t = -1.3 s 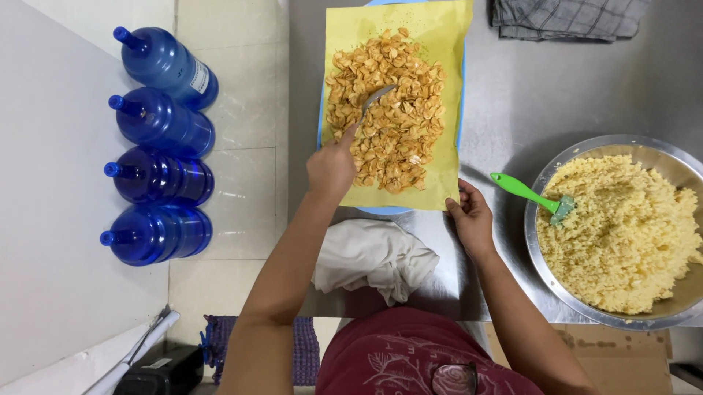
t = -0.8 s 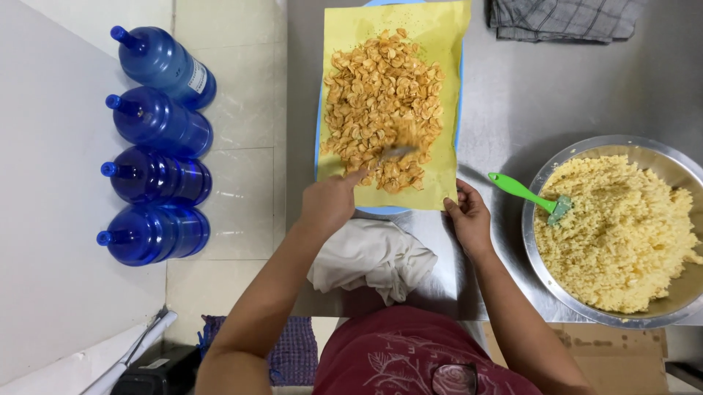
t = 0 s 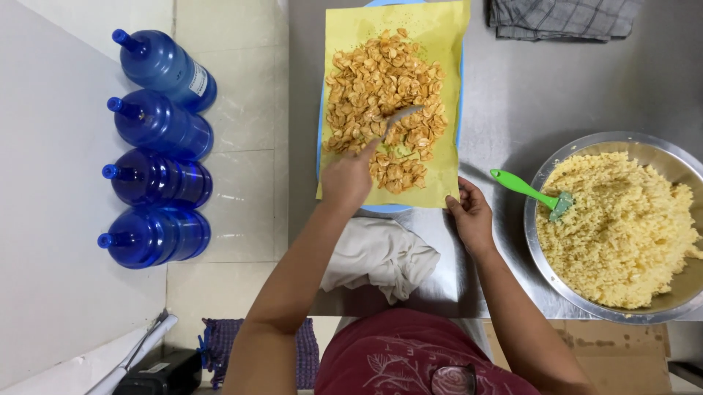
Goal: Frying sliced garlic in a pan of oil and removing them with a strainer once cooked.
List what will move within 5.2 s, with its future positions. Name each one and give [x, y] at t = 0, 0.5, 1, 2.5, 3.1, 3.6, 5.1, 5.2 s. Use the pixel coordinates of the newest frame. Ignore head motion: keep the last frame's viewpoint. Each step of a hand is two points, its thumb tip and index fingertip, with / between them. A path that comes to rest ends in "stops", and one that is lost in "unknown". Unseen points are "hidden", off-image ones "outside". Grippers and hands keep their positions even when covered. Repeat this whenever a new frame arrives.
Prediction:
metal spoon: [392, 120] [388, 107] [367, 112] [385, 57] [366, 100] [387, 135] [390, 160] [388, 166]
left hand: [363, 168]/[375, 142] [362, 140]/[377, 125] [337, 164]/[348, 141] [354, 102]/[367, 79] [336, 152]/[346, 127] [352, 180]/[367, 159] [348, 193]/[369, 176] [349, 199]/[370, 180]

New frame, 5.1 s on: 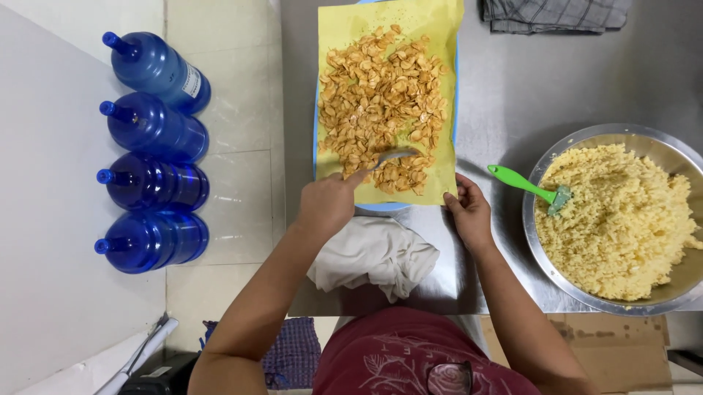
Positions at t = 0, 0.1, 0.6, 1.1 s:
metal spoon: [386, 157] [384, 163] [370, 145] [336, 161]
left hand: [345, 192]/[366, 174] [346, 198]/[367, 178] [339, 194]/[352, 169] [312, 215]/[319, 190]
right hand: [446, 194]/[457, 175] [446, 194]/[456, 175] [429, 173]/[430, 156] [404, 146]/[400, 136]

